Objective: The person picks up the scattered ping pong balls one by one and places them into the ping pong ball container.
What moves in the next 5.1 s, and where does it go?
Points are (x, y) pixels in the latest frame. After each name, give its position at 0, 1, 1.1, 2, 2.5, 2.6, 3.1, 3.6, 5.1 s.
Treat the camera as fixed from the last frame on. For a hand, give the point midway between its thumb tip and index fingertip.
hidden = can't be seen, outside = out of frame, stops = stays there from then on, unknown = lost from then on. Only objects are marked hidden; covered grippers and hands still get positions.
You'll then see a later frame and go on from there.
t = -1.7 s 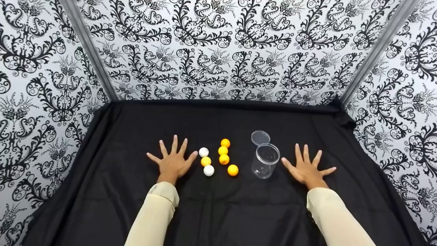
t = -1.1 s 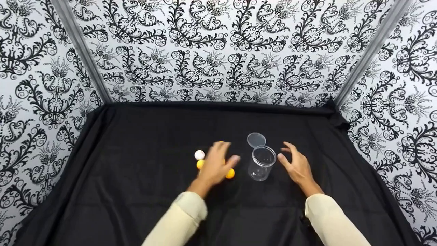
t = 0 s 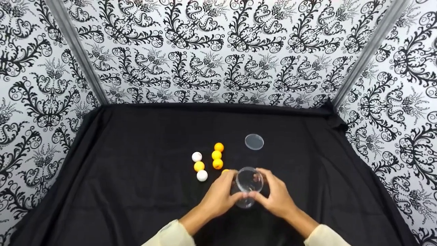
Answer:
white ping pong ball: (202, 176) (202, 176) (202, 176) (203, 179) (204, 179) (206, 178) (225, 175) (245, 185) (248, 187)
left hand: (245, 186) (242, 195) (240, 194) (206, 181) (208, 181) (209, 180) (230, 177) (250, 186) (253, 188)

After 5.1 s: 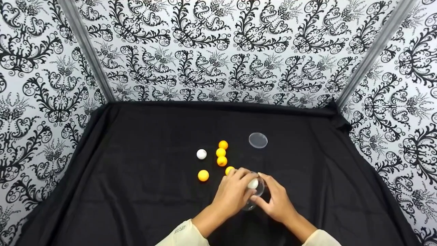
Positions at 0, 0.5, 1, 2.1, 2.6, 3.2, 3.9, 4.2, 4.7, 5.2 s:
orange ping pong ball: (203, 176) (203, 176) (203, 176) (203, 176) (204, 176) (205, 177) (205, 176) (210, 174) (228, 173) (245, 176)
left hand: (257, 184) (258, 184) (258, 185) (238, 172) (217, 170) (209, 176) (209, 176) (214, 175) (231, 172) (247, 175)

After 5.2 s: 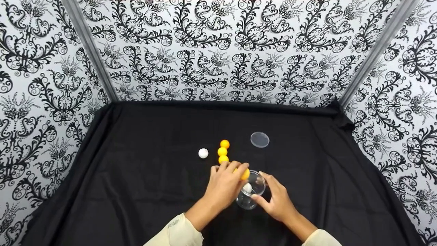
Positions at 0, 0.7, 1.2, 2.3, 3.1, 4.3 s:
orange ping pong ball: (244, 174) (256, 182) (255, 183) (255, 182) (248, 201) (248, 201)
left hand: (248, 174) (261, 183) (260, 184) (260, 183) (260, 184) (239, 168)

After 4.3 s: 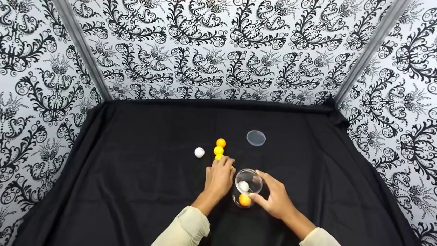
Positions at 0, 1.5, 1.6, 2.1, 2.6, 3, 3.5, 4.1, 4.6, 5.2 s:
orange ping pong ball: (231, 169) (231, 168) (232, 168) (240, 168) (250, 175) (253, 179) stops
left hand: (235, 166) (236, 169) (237, 168) (245, 169) (256, 177) (260, 181) stops

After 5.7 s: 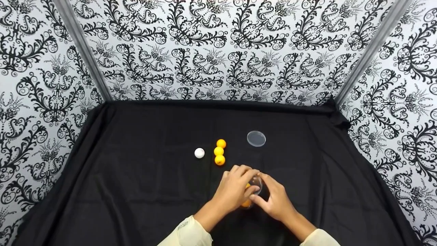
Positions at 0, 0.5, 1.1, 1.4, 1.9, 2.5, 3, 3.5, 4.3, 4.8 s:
orange ping pong ball: (220, 160) (220, 160) (220, 160) (220, 160) (220, 160) hidden hidden hidden (230, 157) (243, 166)
left hand: (260, 181) (260, 182) (259, 181) (258, 181) (252, 170) (230, 157) (227, 166) (226, 166) (237, 157) (249, 166)

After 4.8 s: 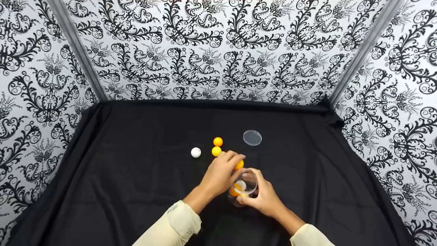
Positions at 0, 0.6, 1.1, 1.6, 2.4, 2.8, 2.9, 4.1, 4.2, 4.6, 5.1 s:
orange ping pong ball: (239, 165) (250, 180) (251, 181) (250, 181) (247, 186) stops
left hand: (245, 164) (257, 180) (258, 183) (258, 183) (257, 185) (256, 183) (256, 184) (233, 155) (227, 152) (212, 151) (202, 154)

